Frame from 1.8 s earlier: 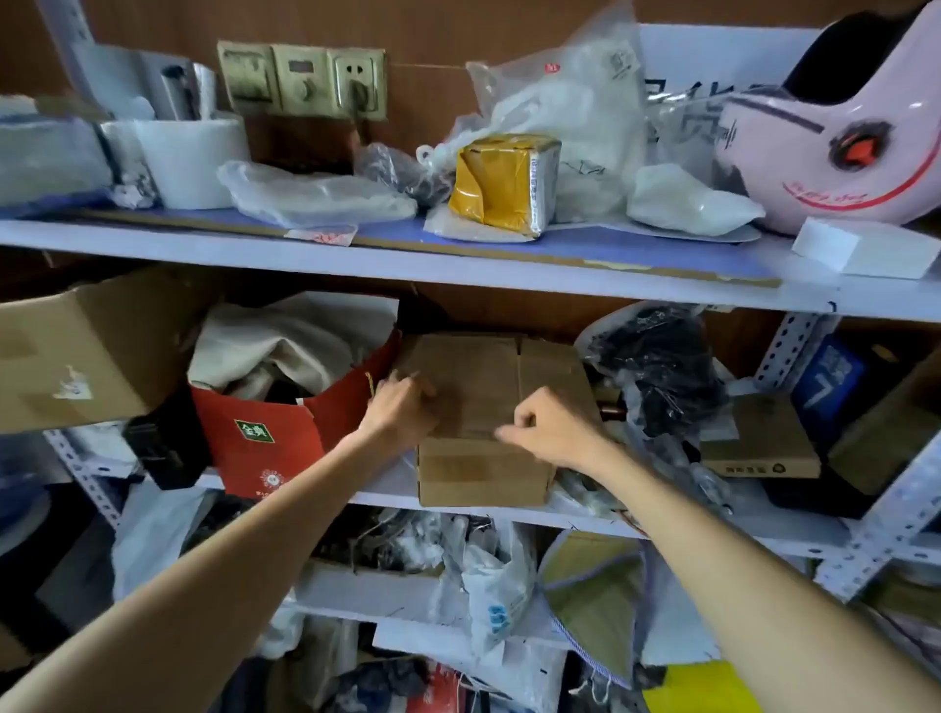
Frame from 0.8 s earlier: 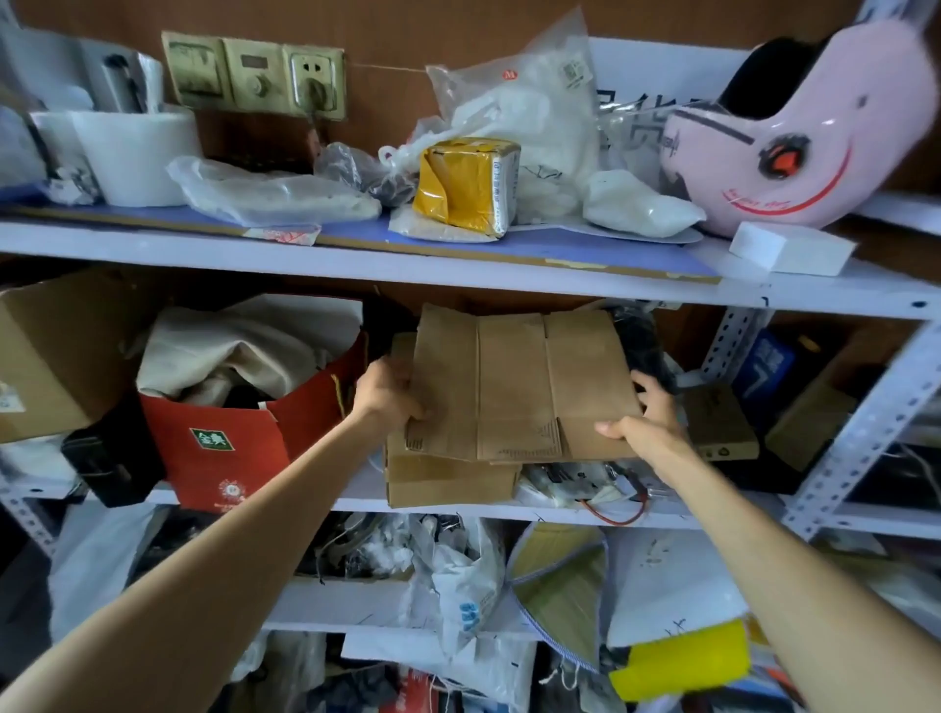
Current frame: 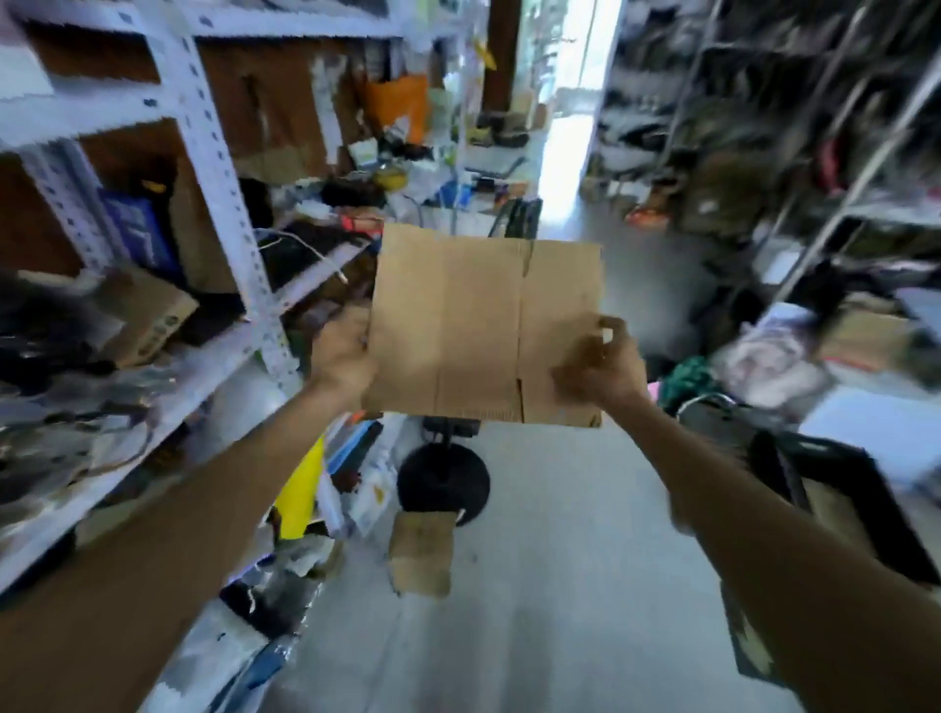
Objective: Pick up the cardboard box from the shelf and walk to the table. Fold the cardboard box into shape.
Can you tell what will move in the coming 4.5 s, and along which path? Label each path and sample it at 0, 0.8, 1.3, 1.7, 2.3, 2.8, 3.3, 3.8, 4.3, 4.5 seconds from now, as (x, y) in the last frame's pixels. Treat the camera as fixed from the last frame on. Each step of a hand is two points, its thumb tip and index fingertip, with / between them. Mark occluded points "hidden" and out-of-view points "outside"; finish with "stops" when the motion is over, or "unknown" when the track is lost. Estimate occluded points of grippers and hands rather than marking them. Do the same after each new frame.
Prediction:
small brown cardboard box: (485, 326) outside outside outside outside outside outside outside outside outside
left hand: (387, 361)/(386, 329) outside outside outside outside outside outside outside outside outside
right hand: (556, 366)/(593, 328) outside outside outside outside outside outside outside outside outside

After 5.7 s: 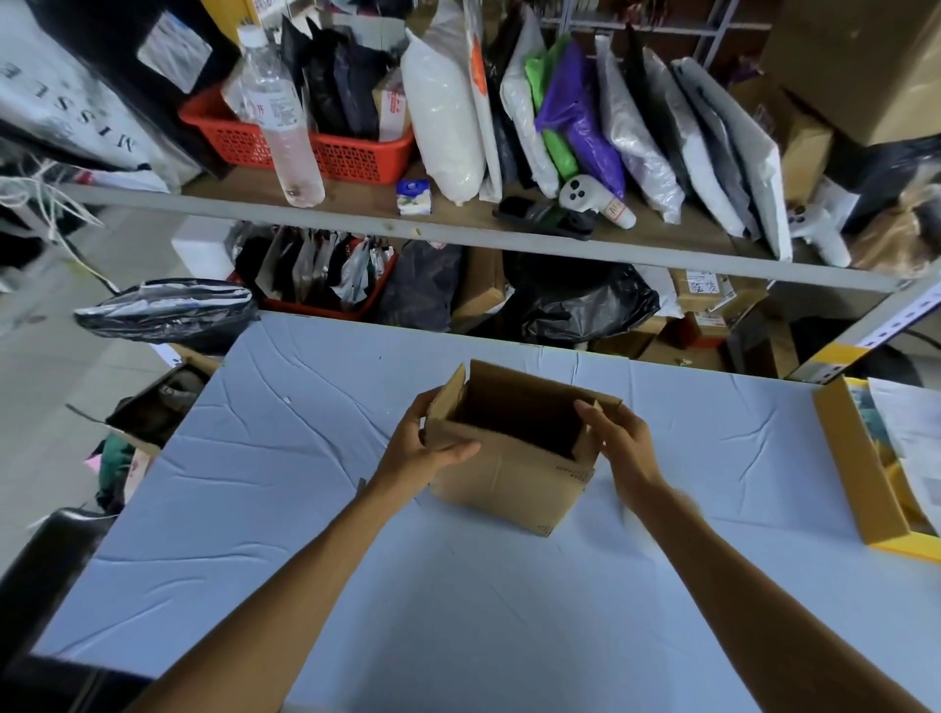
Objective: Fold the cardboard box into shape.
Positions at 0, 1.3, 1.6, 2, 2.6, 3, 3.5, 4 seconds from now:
left hand: (473, 441)/(451, 391) (461, 446)/(457, 420) (452, 435)/(451, 430) (463, 431)/(441, 372) (464, 423)/(454, 422) (465, 425)/(450, 422) (458, 422)/(443, 430) (454, 412)/(438, 418)
right hand: (578, 403)/(577, 399) (587, 459)/(568, 436) (581, 455)/(569, 443) (578, 451)/(595, 380) (584, 437)/(584, 437) (584, 438)/(581, 428) (574, 434)/(579, 422) (566, 429)/(573, 419)

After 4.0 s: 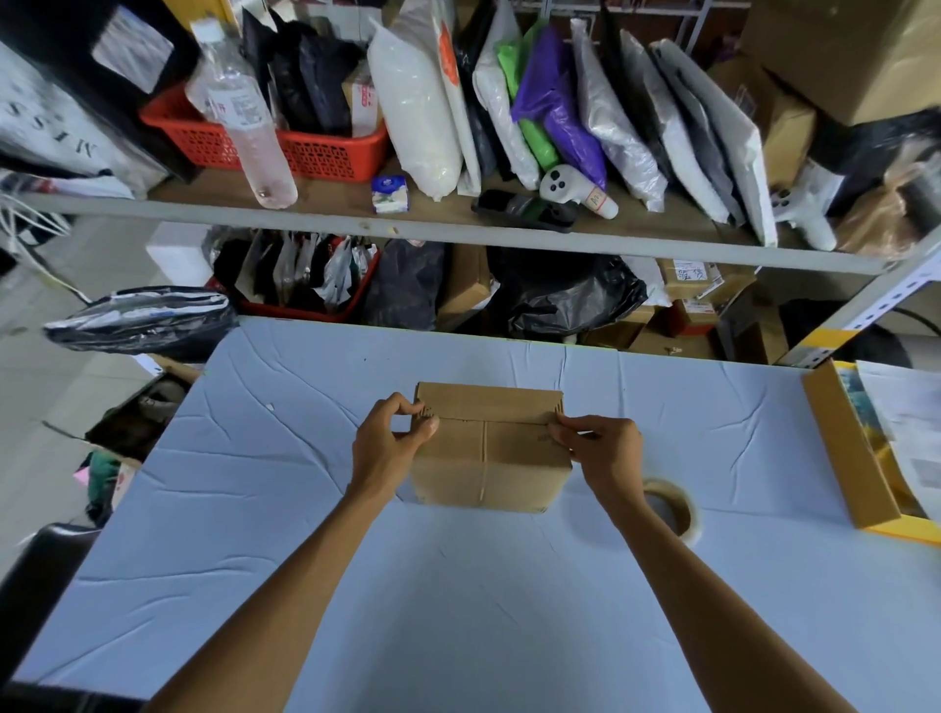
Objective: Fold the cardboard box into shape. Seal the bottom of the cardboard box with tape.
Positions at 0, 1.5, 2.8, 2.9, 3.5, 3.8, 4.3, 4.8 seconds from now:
small brown cardboard box: (488, 445) (445, 508) stops
roll of clear tape: (668, 512) (643, 449) (493, 455) (486, 465) (510, 430) (535, 422) (554, 440) (523, 446)
left hand: (436, 417)/(419, 423) (487, 418)/(502, 376) (456, 373)/(453, 386) (459, 380)/(451, 393) (483, 382)/(473, 359) (471, 382)/(470, 379) (494, 373)/(489, 371) (448, 351)/(449, 363)
right hand: (552, 429)/(558, 418) (641, 448)/(647, 431) (490, 455)/(510, 380) (484, 465)/(510, 403) (501, 407)/(506, 408) (518, 401)/(548, 421) (528, 391)/(553, 422) (559, 460)/(552, 453)

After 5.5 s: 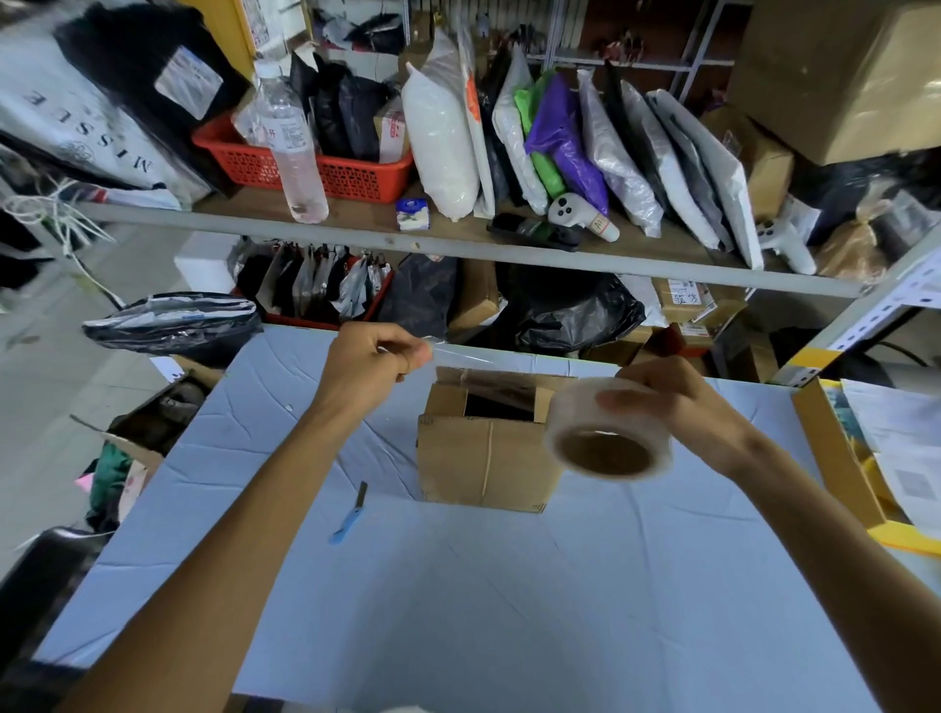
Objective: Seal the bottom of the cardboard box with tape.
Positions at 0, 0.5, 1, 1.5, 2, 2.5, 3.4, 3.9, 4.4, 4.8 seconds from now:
small brown cardboard box: (490, 442) (490, 442) (490, 442) (490, 442) (490, 442) (489, 420) (496, 415) (497, 406) (496, 403) (492, 395)
roll of clear tape: (607, 431) (628, 430) (622, 425) (607, 440) (600, 435) (600, 435) (624, 464) (620, 438) stops
left hand: (426, 349)/(430, 352) (431, 387)/(429, 386) (419, 400)/(419, 398) (417, 417)/(413, 411) (412, 413)/(414, 403) (423, 405)/(422, 401) (430, 414)/(421, 386) (434, 411)/(424, 354) (434, 404)/(438, 376) (435, 400)/(432, 385)
right hand: (599, 395)/(626, 421) (573, 409)/(625, 418) (586, 410)/(629, 421) (565, 424)/(620, 434) (560, 419)/(616, 426) (562, 412)/(571, 400) (561, 428)/(548, 416) (562, 417)/(564, 367) (565, 413)/(557, 400) (559, 404)/(563, 403)

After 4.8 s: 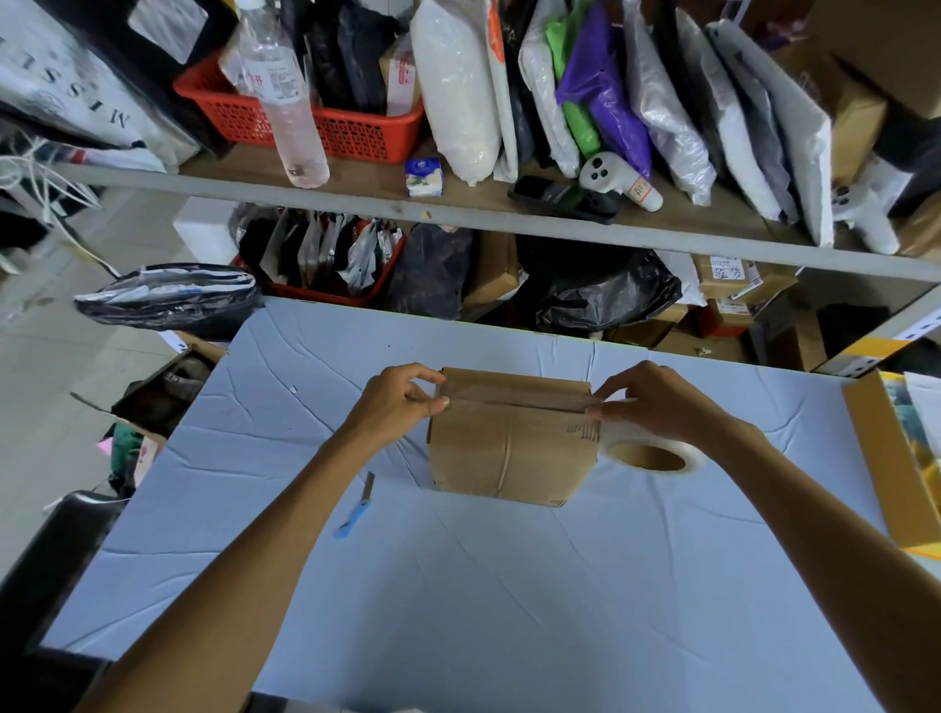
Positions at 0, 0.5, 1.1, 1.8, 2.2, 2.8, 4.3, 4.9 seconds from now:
small brown cardboard box: (513, 435) (514, 431) (516, 428) (515, 429) (515, 429) (513, 429) (493, 428) (491, 431)
roll of clear tape: (650, 447) (648, 439) (648, 437) (639, 431) (639, 435) (635, 434) (615, 448) (615, 448)
left hand: (446, 398)/(444, 380) (451, 390)/(441, 376) (447, 384)/(438, 379) (440, 386)/(431, 392) (436, 396)/(425, 397) (465, 385)/(440, 405) (499, 420)/(547, 389) (557, 419)/(554, 403)
right hand: (587, 408)/(591, 405) (578, 409)/(611, 399) (576, 403)/(616, 396) (573, 388)/(610, 397) (570, 394)/(612, 400) (568, 394)/(608, 401) (579, 411)/(594, 423) (577, 421)/(586, 418)

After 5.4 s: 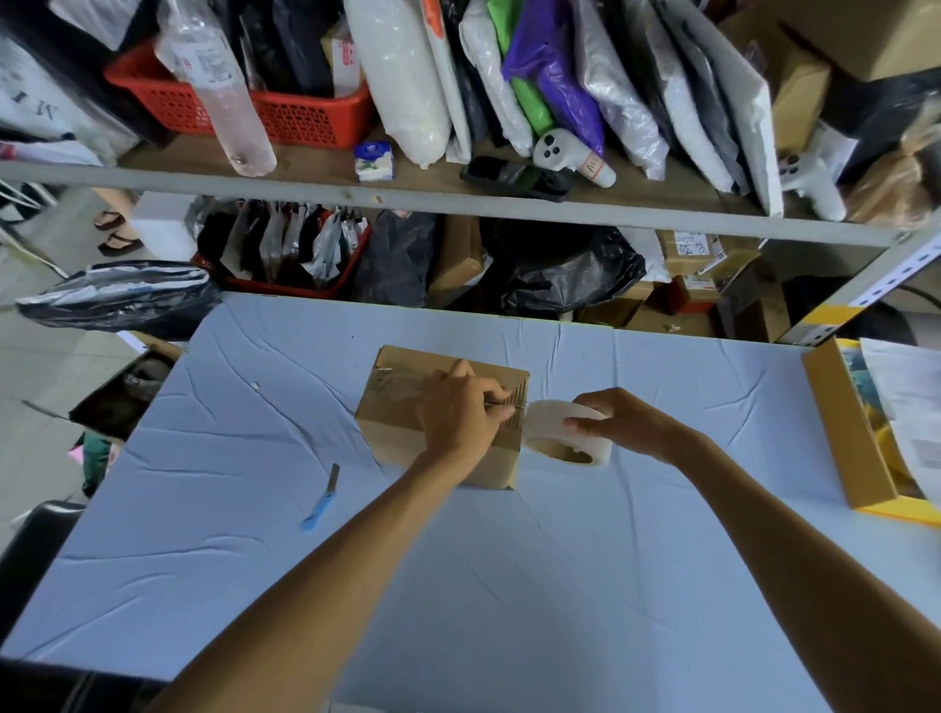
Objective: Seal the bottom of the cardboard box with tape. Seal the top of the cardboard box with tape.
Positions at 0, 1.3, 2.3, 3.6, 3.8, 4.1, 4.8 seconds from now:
roll of clear tape: (568, 434) (613, 500) (614, 507) (623, 523) (621, 522) (620, 521) (625, 503)
small blue utility knife: (321, 500) (321, 500) (321, 500) (365, 538) (366, 543) (378, 542) (524, 436)
left hand: (513, 405)/(507, 394) (518, 459)/(501, 403) (476, 410)/(470, 386) (359, 539)/(346, 541) (364, 552)/(356, 551) (374, 542)/(370, 553) (542, 428)/(528, 435)
right hand: (562, 423)/(569, 432) (594, 463)/(576, 457) (576, 463)/(567, 463) (577, 474)/(573, 475) (574, 475)/(572, 478) (572, 475)/(570, 478) (582, 454)/(573, 457)

